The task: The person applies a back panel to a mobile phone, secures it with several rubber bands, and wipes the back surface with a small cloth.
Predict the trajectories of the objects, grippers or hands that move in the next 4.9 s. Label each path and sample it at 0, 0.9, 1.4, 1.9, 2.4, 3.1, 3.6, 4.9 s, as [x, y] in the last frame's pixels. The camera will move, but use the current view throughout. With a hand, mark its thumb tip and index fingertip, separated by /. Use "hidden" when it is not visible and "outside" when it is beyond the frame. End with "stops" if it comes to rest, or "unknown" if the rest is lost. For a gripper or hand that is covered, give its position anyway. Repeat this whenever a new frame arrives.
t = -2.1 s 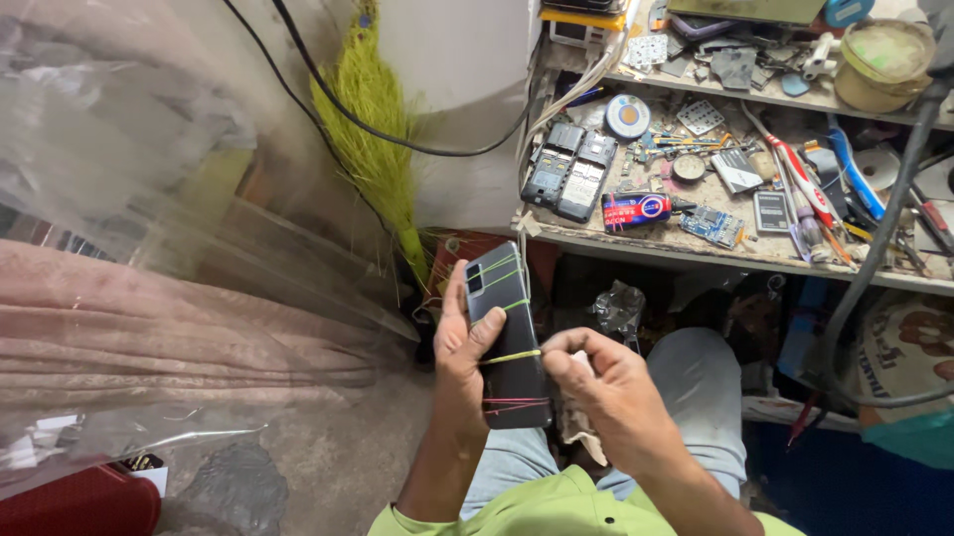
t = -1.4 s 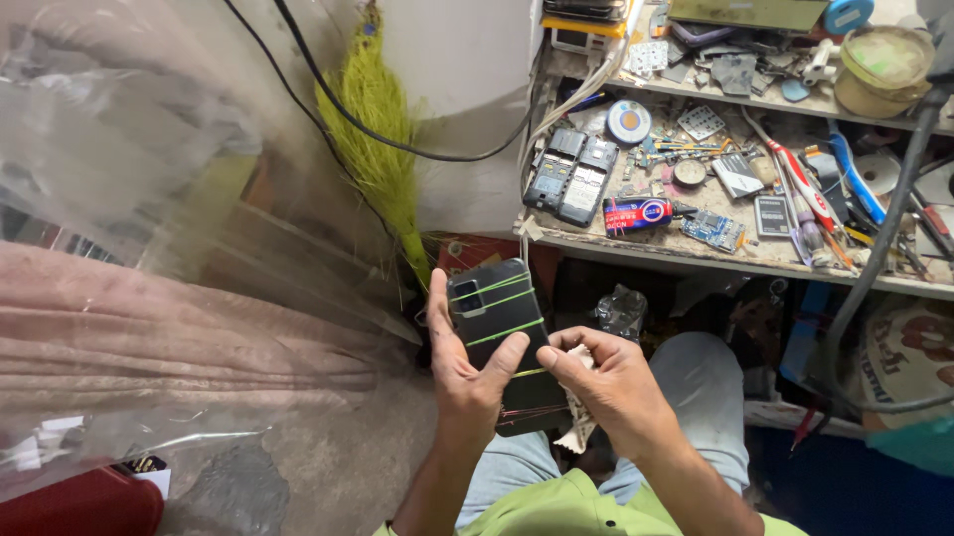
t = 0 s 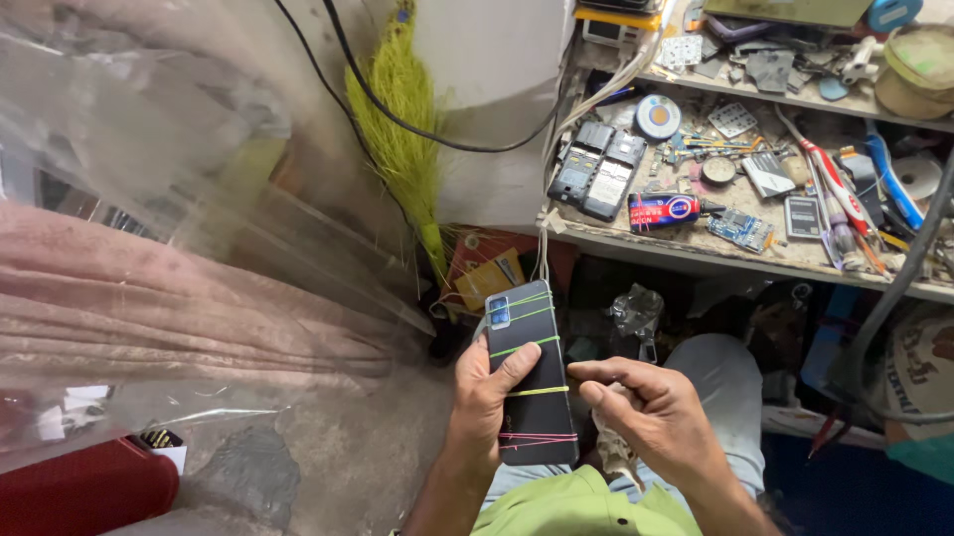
black smartphone wrapped in rubber bands: [531, 374] [531, 380] [545, 391] [556, 399] [567, 408] [569, 390] [586, 397] [571, 363]
small crumpled beige cloth: [614, 439] [615, 451] [618, 456] [645, 464] [681, 432] [814, 186] [823, 185] [823, 185]
left hand: [532, 347]/[532, 322] [534, 355]/[523, 315] [553, 371]/[512, 307] [570, 378]/[526, 310] [580, 387]/[547, 316] [576, 366]/[549, 300] [597, 373]/[572, 303] [571, 349]/[506, 300]
right hand: [589, 392]/[573, 373] [584, 402]/[575, 377] [589, 410]/[586, 390] [602, 424]/[593, 387] [639, 400]/[640, 322] [854, 189]/[868, 166] [630, 434]/[618, 296] [624, 431]/[616, 380]

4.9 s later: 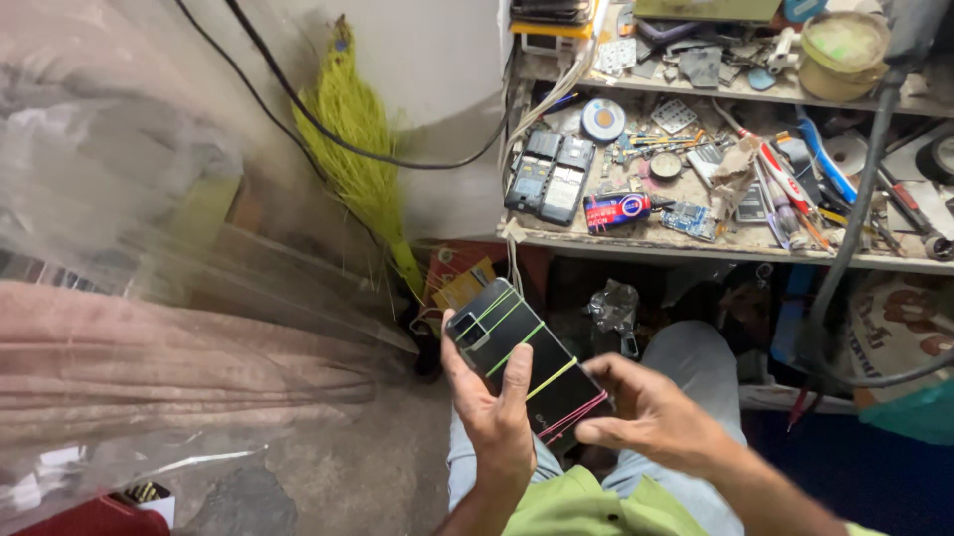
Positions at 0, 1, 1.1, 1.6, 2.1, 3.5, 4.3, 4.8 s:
black smartphone wrapped in rubber bands: [528, 365] [590, 370] [592, 370] [598, 379] [602, 372] [598, 380] [595, 413] [605, 420]
left hand: [523, 352]/[456, 311] [582, 382]/[546, 347] [585, 384]/[549, 348] [589, 391]/[553, 365] [591, 388]/[553, 352] [571, 388]/[533, 339] [574, 399]/[544, 344] [563, 385]/[555, 378]
right hand: [586, 423]/[574, 374] [612, 382]/[635, 348] [609, 382]/[636, 348] [608, 388]/[643, 356] [613, 383]/[648, 351] [615, 393]/[642, 336] [599, 388]/[638, 338] [632, 375]/[654, 373]

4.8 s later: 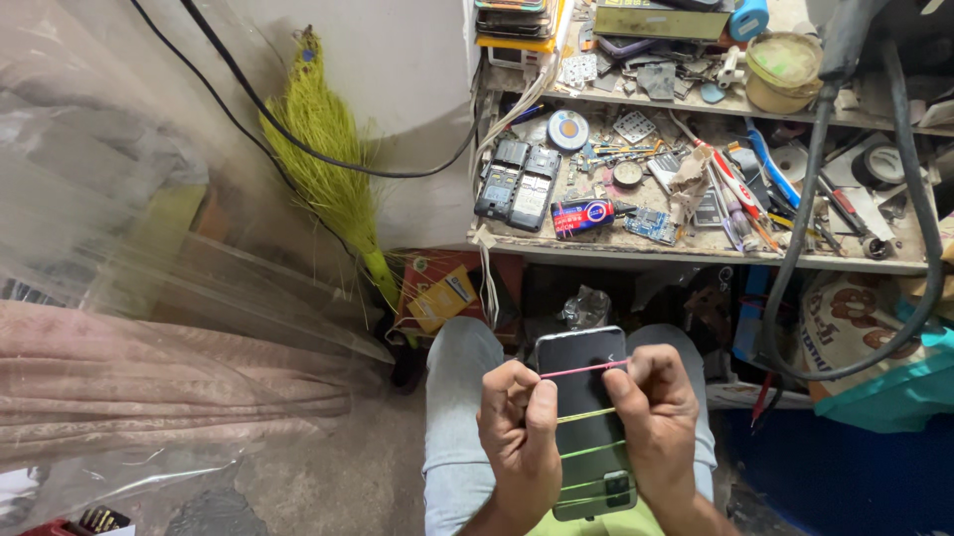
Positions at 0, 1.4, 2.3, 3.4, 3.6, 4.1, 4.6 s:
black smartphone wrapped in rubber bands: [586, 423] [588, 426] [585, 390] [580, 383] [580, 380] [576, 381] [570, 394]
left hand: [546, 389]/[537, 382] [562, 396]/[539, 406] [607, 436]/[556, 372] [556, 398]/[537, 356] [548, 386]/[533, 351] [545, 385]/[530, 353] [541, 367]/[551, 351]
right hand: [611, 378]/[632, 376] [615, 390]/[634, 382] [603, 353]/[577, 359] [592, 351]/[568, 360] [588, 350]/[567, 363] [585, 351]/[562, 366] [582, 366]/[558, 352]

